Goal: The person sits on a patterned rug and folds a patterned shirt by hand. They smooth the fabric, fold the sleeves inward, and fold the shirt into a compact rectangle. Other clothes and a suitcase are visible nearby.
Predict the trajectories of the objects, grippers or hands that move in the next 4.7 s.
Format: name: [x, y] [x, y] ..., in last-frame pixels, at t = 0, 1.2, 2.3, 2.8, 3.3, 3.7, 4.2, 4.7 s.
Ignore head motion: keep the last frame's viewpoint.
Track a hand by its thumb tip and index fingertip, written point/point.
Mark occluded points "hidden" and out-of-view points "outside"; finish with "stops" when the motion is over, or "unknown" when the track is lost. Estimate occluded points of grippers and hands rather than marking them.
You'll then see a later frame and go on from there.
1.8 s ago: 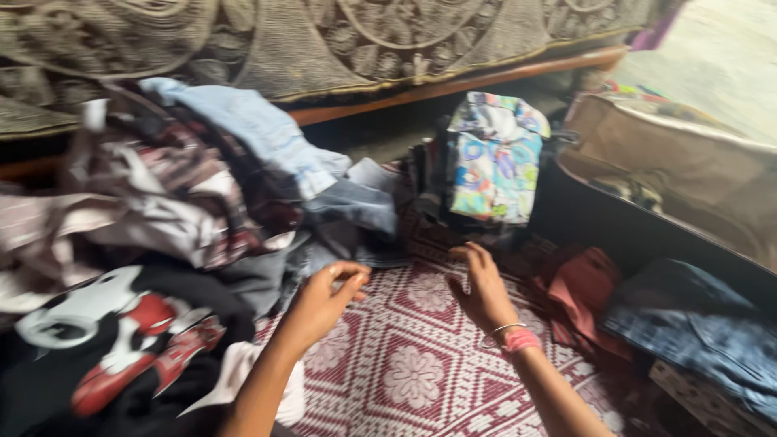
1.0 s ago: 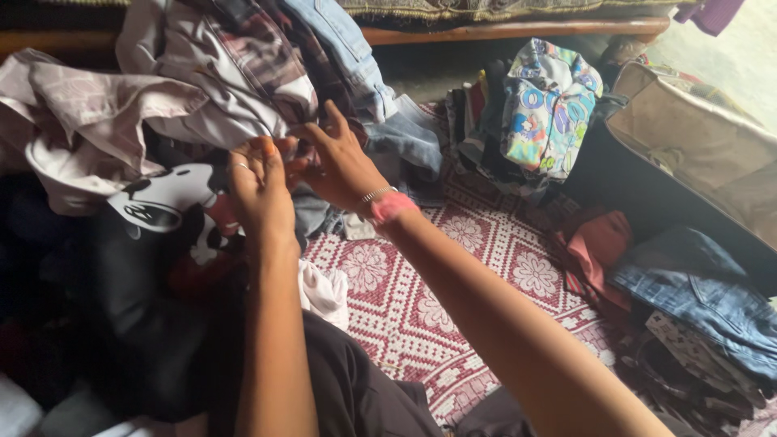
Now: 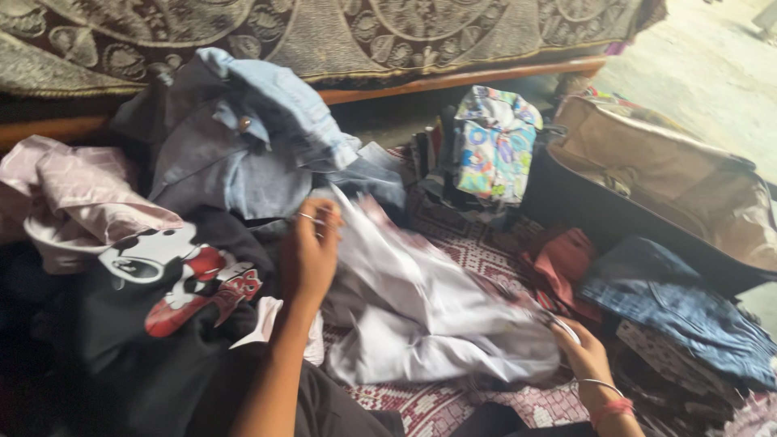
maroon and white patterned shirt: [419, 310] [737, 318] [550, 298] [456, 331] [471, 346] [456, 331] [449, 329] [446, 333]
left hand: [335, 216]/[332, 212] [774, 343]/outside [438, 137]/[426, 129] [341, 261]/[312, 256] [393, 259]/[386, 254] [424, 424]/[418, 415] [436, 358]/[407, 354] [436, 330]/[427, 320]
right hand: [553, 325]/[551, 319] [598, 197]/[602, 178] [709, 204]/[730, 165] [577, 321]/[583, 305] [590, 339]/[597, 329] [497, 387]/[493, 383] [449, 373]/[462, 353] [473, 368]/[477, 361]

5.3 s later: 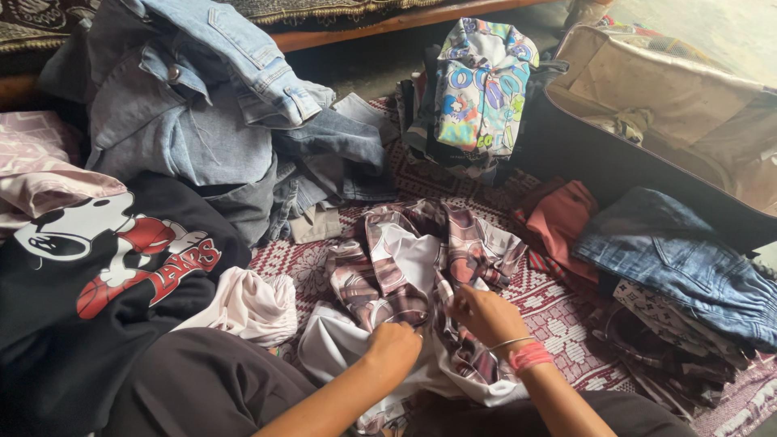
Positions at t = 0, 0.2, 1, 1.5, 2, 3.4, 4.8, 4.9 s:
maroon and white patterned shirt: [419, 301] [419, 298] [429, 303] [434, 307] [419, 305] stops
left hand: [405, 350]/[409, 339] [411, 357]/[404, 349] [413, 320]/[413, 307] [434, 301]/[427, 298] [433, 295]/[430, 292] [428, 296]/[432, 301] [428, 287]/[426, 293] [428, 287]/[426, 292]
right hand: [447, 314]/[459, 308] [435, 322]/[444, 296] [463, 294]/[468, 293] [508, 274]/[501, 272] [451, 299]/[457, 292] [441, 303]/[439, 305] [433, 308]/[437, 289] [434, 307]/[440, 290]

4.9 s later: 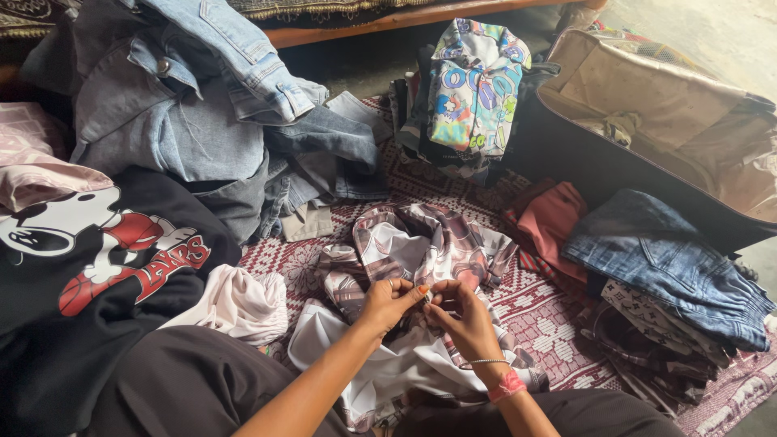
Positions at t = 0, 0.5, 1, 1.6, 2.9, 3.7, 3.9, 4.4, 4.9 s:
maroon and white patterned shirt: [415, 306] [416, 303] [414, 306] [408, 309] [440, 264] [412, 287] [414, 285] [416, 288] [420, 289]
left hand: [423, 288]/[421, 293] [419, 285]/[419, 287] [431, 291]/[434, 291] [385, 259]/[376, 248] [363, 179]/[365, 161] [343, 298]/[331, 287] [387, 326]/[382, 307] [396, 306]/[397, 297] [403, 306]/[403, 294]
right hand: [430, 308]/[435, 291] [422, 309]/[427, 293] [440, 303]/[438, 303] [417, 299]/[415, 272] [535, 134]/[511, 138] [471, 325]/[484, 317] [479, 311]/[486, 305] [437, 294]/[446, 288] [449, 299]/[452, 286]

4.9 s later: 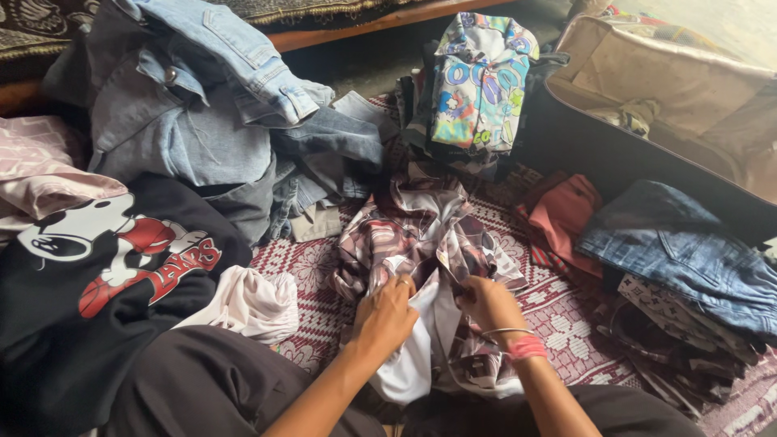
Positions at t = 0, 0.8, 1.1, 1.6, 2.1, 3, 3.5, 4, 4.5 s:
left hand: [410, 306]/[410, 295] [439, 311]/[439, 305] [433, 309]/[441, 305] [414, 278]/[403, 279] [430, 289]/[431, 291] [427, 288]/[430, 290] [426, 285]/[426, 289] [422, 279]/[425, 278] [420, 275]/[420, 274]
right hand: [457, 299]/[460, 286] [447, 304]/[463, 316] [436, 310]/[451, 318] [455, 298]/[464, 299] [441, 294]/[450, 286] [441, 293]/[441, 295] [431, 298]/[439, 289] [433, 286]/[436, 279] [434, 275]/[439, 272]

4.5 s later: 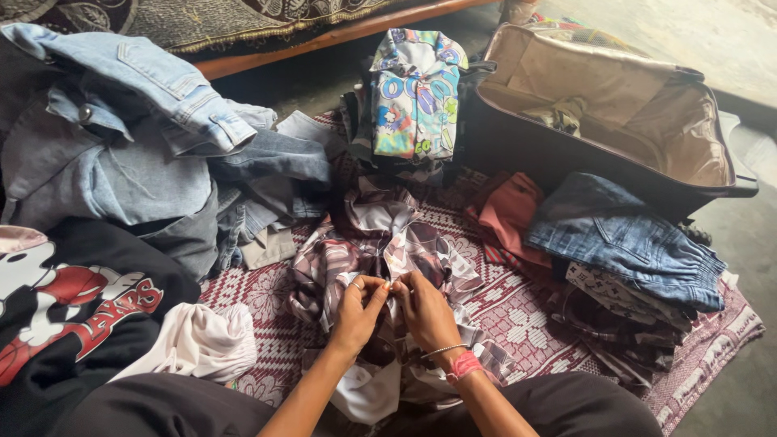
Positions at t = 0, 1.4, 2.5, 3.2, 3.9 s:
left hand: [385, 286]/[385, 285] [383, 357]/[364, 351] [390, 318]/[382, 311] [381, 311]/[377, 307] [383, 317]/[379, 312]
right hand: [397, 285]/[402, 281] [414, 310]/[432, 308] [398, 308]/[402, 309] [402, 309]/[399, 305] [392, 323]/[399, 314]

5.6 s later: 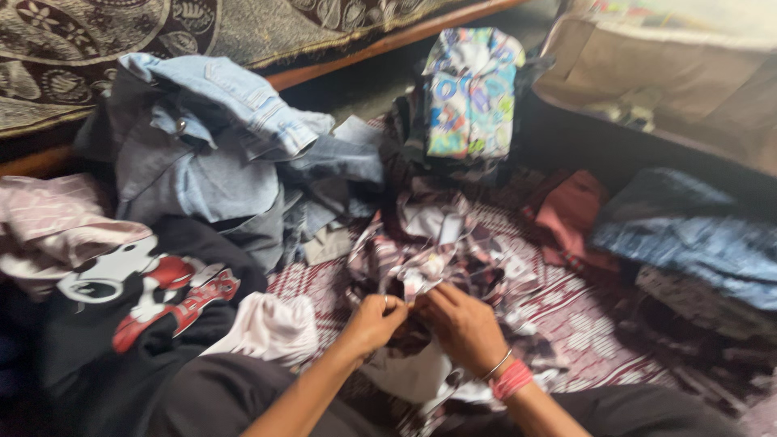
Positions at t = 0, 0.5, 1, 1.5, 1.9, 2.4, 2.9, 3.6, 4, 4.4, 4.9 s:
maroon and white patterned shirt: [431, 291] [424, 293] [429, 293] [429, 286] [424, 301] [423, 302] [424, 301] [426, 301] [431, 301] [443, 303] [417, 283]
left hand: [410, 302]/[411, 314] [401, 285]/[398, 289] [410, 282]/[404, 281] [377, 284]/[385, 271] [379, 357]/[376, 339] [367, 304]/[365, 292] [398, 309]/[384, 301] [398, 307]/[381, 299] [389, 294]/[380, 292] [422, 364]/[412, 342] [421, 335]/[408, 295]
right hand: [431, 316]/[425, 299] [417, 289]/[418, 278] [423, 285]/[423, 276] [500, 253]/[493, 247] [441, 310]/[453, 289] [432, 299]/[434, 289] [414, 309]/[415, 302] [414, 310]/[417, 313] [482, 262]/[474, 262] [568, 236]/[555, 240] [432, 324]/[436, 334]

